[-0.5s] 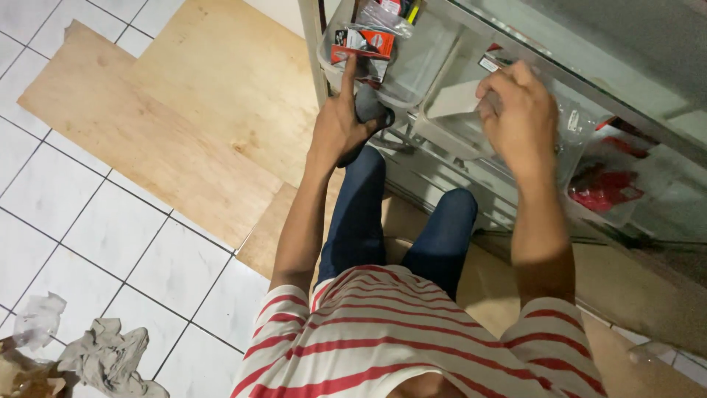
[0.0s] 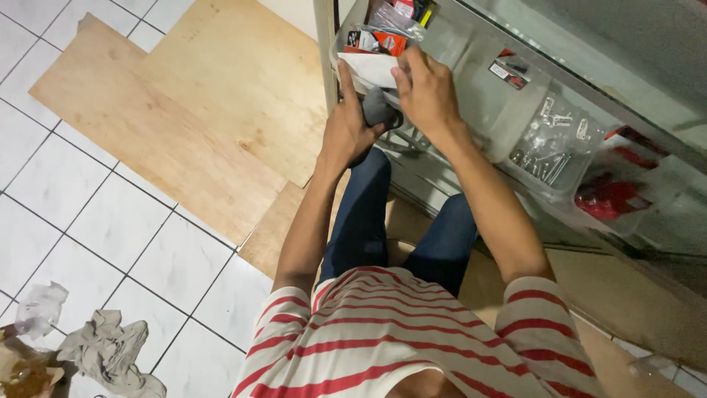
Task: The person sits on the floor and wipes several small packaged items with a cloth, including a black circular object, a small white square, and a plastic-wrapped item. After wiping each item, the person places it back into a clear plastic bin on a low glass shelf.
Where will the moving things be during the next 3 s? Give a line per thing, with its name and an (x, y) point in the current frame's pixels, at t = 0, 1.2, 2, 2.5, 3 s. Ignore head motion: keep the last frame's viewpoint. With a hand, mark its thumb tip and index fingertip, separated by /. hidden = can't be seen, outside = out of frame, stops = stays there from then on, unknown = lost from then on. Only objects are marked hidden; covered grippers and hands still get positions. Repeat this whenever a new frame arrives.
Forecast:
flat white packet: (370, 70) (379, 81) (386, 85) stops
small black and red package with white label: (509, 69) (509, 69) (515, 58) outside outside
left hand: (384, 125)/(332, 62) (384, 128)/(347, 58) (387, 130)/(357, 62) (385, 137)/(360, 65) (387, 141)/(363, 67)
right hand: (398, 69)/(409, 60) (394, 84)/(407, 66) (511, 70)/(531, 43) outside (464, 2)/outside

